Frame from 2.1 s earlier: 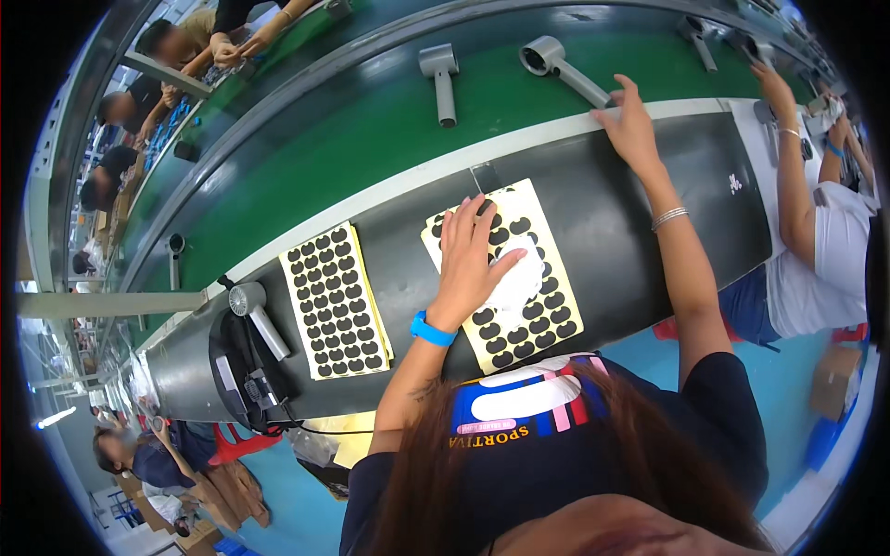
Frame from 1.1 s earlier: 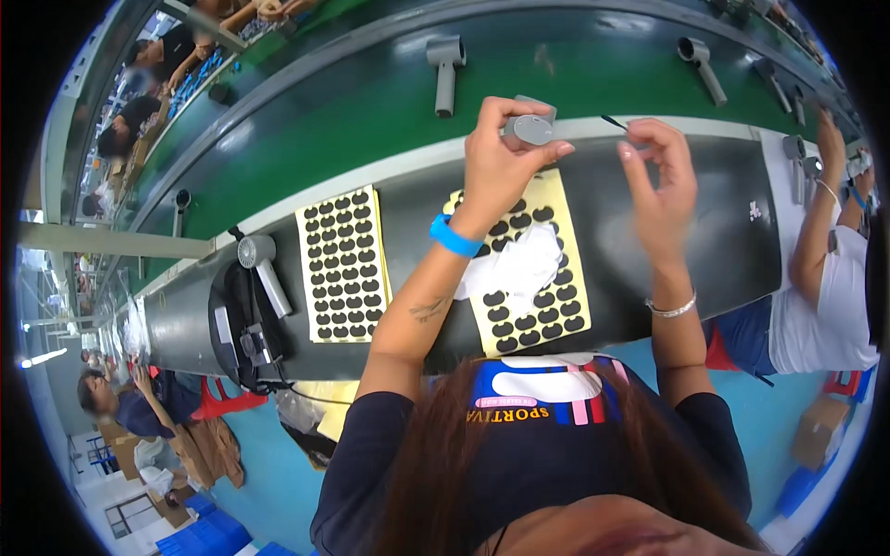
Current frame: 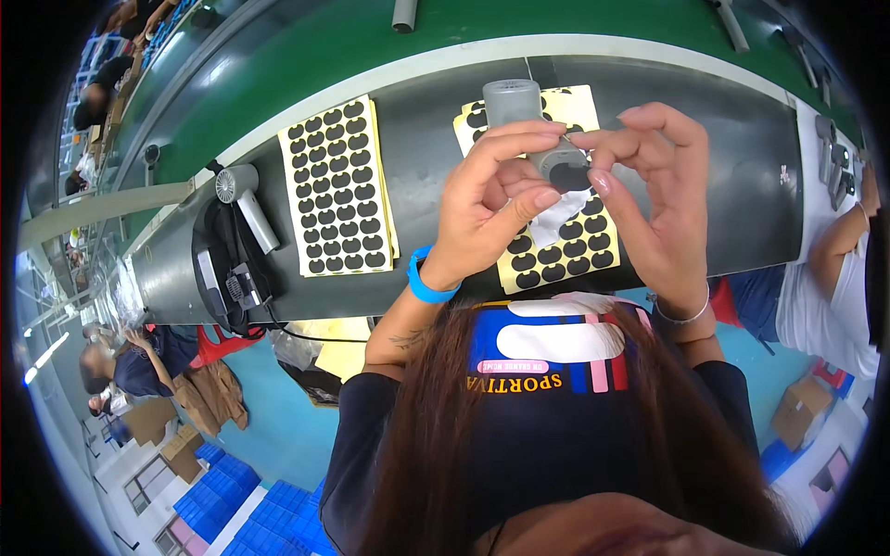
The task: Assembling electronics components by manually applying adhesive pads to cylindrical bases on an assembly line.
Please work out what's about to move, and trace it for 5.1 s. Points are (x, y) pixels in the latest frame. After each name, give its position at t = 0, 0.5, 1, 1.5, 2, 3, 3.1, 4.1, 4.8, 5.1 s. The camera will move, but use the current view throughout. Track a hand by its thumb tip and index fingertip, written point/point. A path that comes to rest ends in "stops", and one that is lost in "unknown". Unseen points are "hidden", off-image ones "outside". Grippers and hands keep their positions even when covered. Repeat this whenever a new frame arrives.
gray handheld fan body: (530, 128) (533, 127) (531, 126) (529, 127) (528, 125) (528, 126) (527, 127) (522, 127) (495, 111) (481, 113)
black oval adhesive pad: (570, 177) (573, 176) (570, 176) (572, 178) (569, 177) (557, 181) (556, 181) (562, 184) (514, 142) (503, 145)
left hand: (555, 196)/(551, 139) (558, 191)/(561, 142) (555, 192)/(558, 144) (558, 196)/(558, 145) (553, 193)/(554, 146) (550, 186)/(552, 148) (549, 185)/(550, 149) (549, 178)/(554, 162) (508, 151)/(498, 116) (522, 155)/(495, 122)
right hand: (599, 179)/(626, 112) (599, 177)/(628, 116) (596, 177)/(625, 119) (600, 178)/(630, 119) (594, 180)/(623, 122) (586, 183)/(618, 129) (585, 184)/(616, 131) (591, 176)/(625, 125) (542, 149)/(511, 108) (526, 151)/(498, 113)

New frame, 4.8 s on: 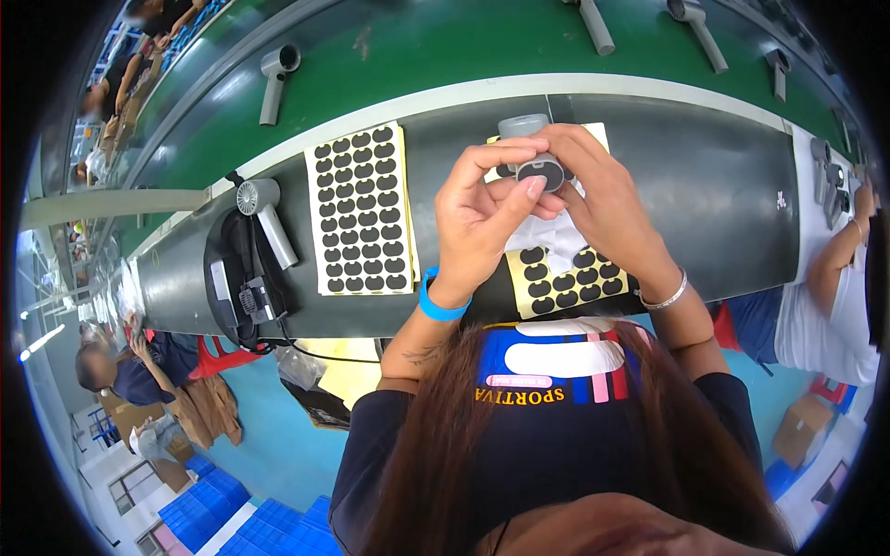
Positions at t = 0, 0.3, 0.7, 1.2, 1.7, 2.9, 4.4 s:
gray handheld fan body: (530, 147) (523, 148) (545, 129) outside (365, 36) stops
gray handheld fan body: (595, 24) (595, 24) (595, 24) (595, 24) (504, 4) (489, 228) (513, 249)
black oval adhesive pad: (540, 175) (530, 178) (568, 170) hidden hidden hidden hidden
black oval adhesive pad: hidden hidden hidden hidden hidden (583, 163) (562, 227)
left hand: (536, 184)/(528, 152) (549, 188)/(525, 156) (522, 181)/(518, 155) (547, 82)/(532, 59) (489, 1)/outside (532, 218)/(514, 176) (548, 237)/(556, 188)
right hand: (562, 183)/(537, 144) (548, 184)/(525, 148) (556, 156)/(539, 125) (632, 40)/(594, 12) (604, 141)/(599, 131) (596, 166)/(601, 154) (582, 228)/(610, 202)

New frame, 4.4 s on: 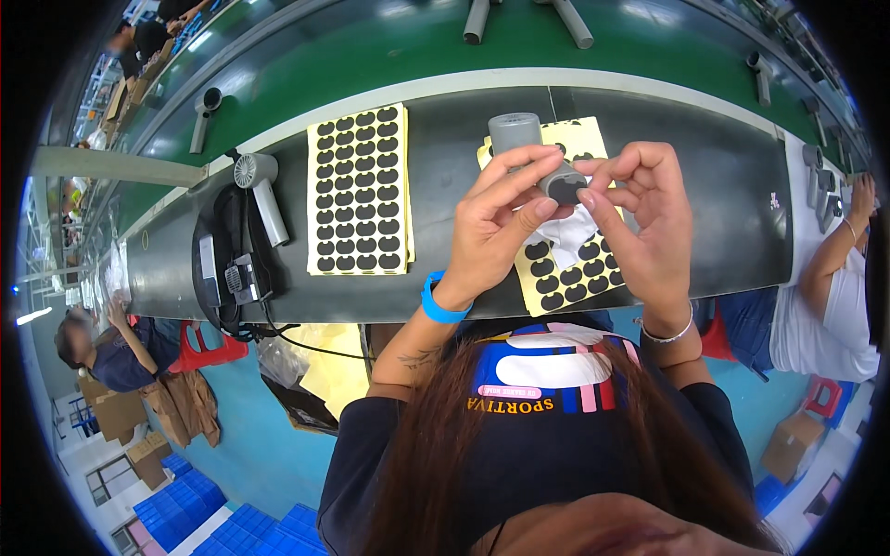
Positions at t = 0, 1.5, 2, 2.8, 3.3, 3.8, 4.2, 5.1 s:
gray handheld fan body: (531, 152) (528, 156) (511, 151) (590, 4) (363, 28) stops
gray handheld fan body: (570, 21) (570, 21) (570, 21) (570, 21) (449, 6) (531, 170) (545, 187) (558, 185)
black oval adhesive pad: (566, 192) (565, 196) (529, 175) hidden hidden hidden hidden hidden
black oval adhesive pad: hidden hidden hidden hidden (547, 149) (549, 148) (576, 215) (576, 222)
left hand: (551, 204)/(559, 156) (556, 211)/(563, 168) (513, 182)/(524, 151) (483, 66)/(469, 51) (417, 8)/outside (512, 172)/(488, 129) (546, 226)/(541, 177) (562, 239)/(567, 195)
right hand: (586, 194)/(613, 166) (587, 190)/(617, 160) (543, 182)/(525, 135) (600, 31)/(580, 11) (553, 156)/(559, 139) (558, 148)/(563, 139) (595, 205)/(613, 164) (592, 222)/(610, 180)

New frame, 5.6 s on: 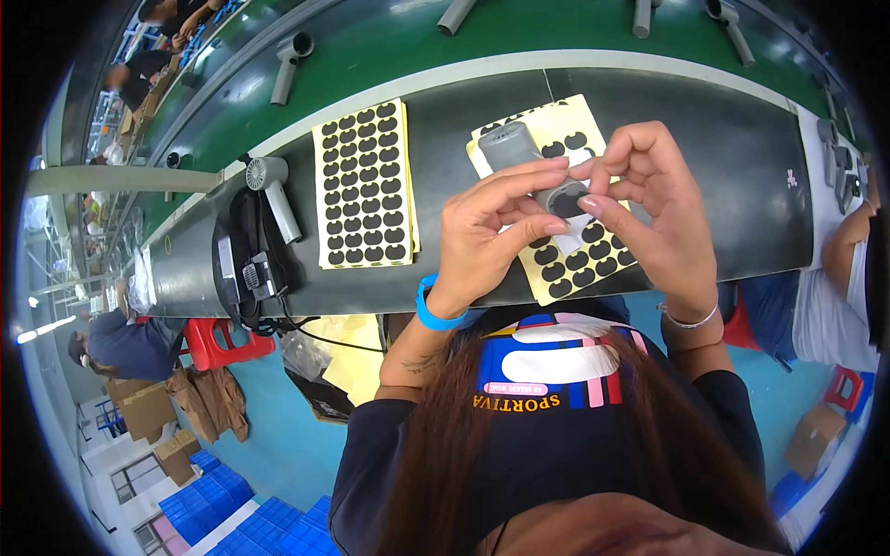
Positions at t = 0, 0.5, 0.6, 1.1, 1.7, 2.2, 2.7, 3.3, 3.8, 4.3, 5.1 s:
gray handheld fan body: (527, 163) (528, 164) (531, 162) (531, 164) (525, 165) (486, 167) (377, 181) outside outside stops
gray handheld fan body: (642, 18) (642, 18) (642, 18) (642, 18) (642, 18) (642, 18) (642, 18) (642, 18) outside (467, 10) (501, 63)
black oval adhesive pad: (567, 204) (566, 206) (567, 205) (565, 206) (570, 208) (555, 206) (485, 185) hidden hidden hidden hidden
yellow sheet of black pads, partly used: (552, 202) (552, 202) (552, 202) (552, 202) (552, 202) (552, 202) (552, 202) (552, 202) (548, 185) (578, 152) (578, 152)
crumpled white cloth: (570, 231) (570, 231) (570, 231) (570, 231) (570, 231) (570, 231) (570, 231) (570, 231) (547, 177) (565, 143) (565, 143)
left hand: (555, 222)/(558, 177) (557, 223)/(561, 177) (557, 222)/(561, 177) (556, 224)/(559, 178) (563, 226)/(564, 180) (552, 223)/(553, 180) (501, 189)/(491, 158) (487, 59)/(479, 38) (474, 17)/(478, 7) (484, 58)/(437, 18) (530, 113)/(492, 76)
right hand: (586, 202)/(601, 156) (587, 202)/(602, 160) (587, 203)/(602, 161) (585, 202)/(600, 162) (597, 198)/(614, 156) (583, 188)/(602, 135) (513, 183)/(483, 153) (609, 26)/(575, 5) (522, 228)/(498, 188) (568, 101)/(572, 87) (569, 99)/(573, 84)

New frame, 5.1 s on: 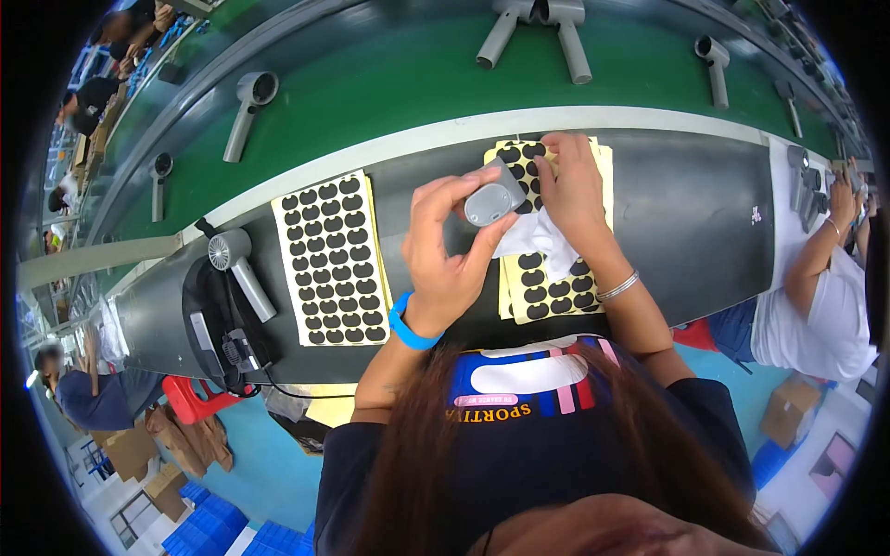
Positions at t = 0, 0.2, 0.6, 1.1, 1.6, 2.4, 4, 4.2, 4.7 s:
gray handheld fan body: (494, 196) (492, 200) (487, 204) (488, 203) (469, 218) (459, 220) (466, 216) stops
black oval adhesive pad: hidden hidden (559, 165) (533, 168) (568, 208) (501, 248) stops
left hand: (511, 216)/(474, 182) (512, 230)/(478, 197) (507, 236)/(477, 202) (514, 229)/(482, 195) (495, 240)/(473, 186) (494, 269)/(486, 218) (498, 267)/(496, 221) stops
right hand: (542, 159)/(548, 143) (544, 161)/(545, 144) (540, 161)/(546, 138) (546, 162)/(561, 127) (587, 213)/(634, 132) (520, 240)/(547, 152) (525, 242)/(550, 168) (525, 242)/(553, 170) (523, 244)/(555, 175)

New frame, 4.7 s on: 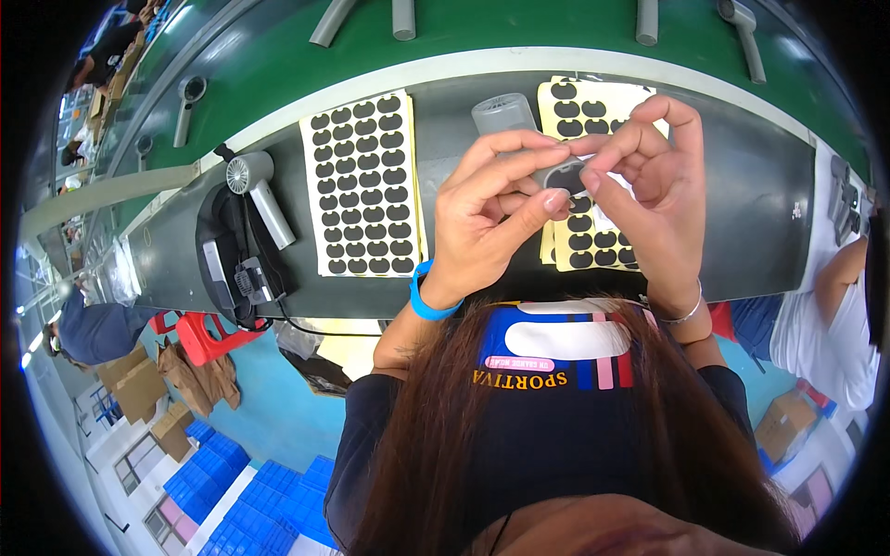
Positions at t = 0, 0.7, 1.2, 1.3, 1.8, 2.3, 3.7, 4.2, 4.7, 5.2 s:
gray handheld fan body: (521, 138) (515, 141) (497, 143) (499, 140) (500, 138) (506, 142) outside stops
gray handheld fan body: (403, 18) (403, 18) (403, 18) (403, 18) (403, 18) (403, 18) (302, 116) (358, 210) (482, 206) (553, 196)
gray handheld fan body: (647, 21) (647, 21) (647, 21) (647, 21) (647, 21) (647, 21) outside (750, 22) (745, 28) (745, 28)
black oval adhesive pad: (566, 179) (552, 183) (504, 179) (505, 174) (511, 149) (509, 149) hidden hidden hidden hidden
left hand: (557, 199)/(561, 152) (545, 196)/(552, 156) (522, 176)/(517, 154) (515, 167)/(513, 152) (473, 140)/(501, 123) (518, 175)/(503, 124) (301, 75)/(262, 64) (389, 183)/(323, 136) (460, 96)/(471, 91) (556, 113)/(562, 122)
right hand: (587, 175)/(628, 107) (591, 169)/(638, 84) (522, 181)/(497, 137) (524, 174)/(498, 134) (514, 168)/(493, 124) (507, 168)/(499, 133) outside (743, 37)/(742, 27) (613, 106)/(614, 93) (601, 108)/(603, 100)

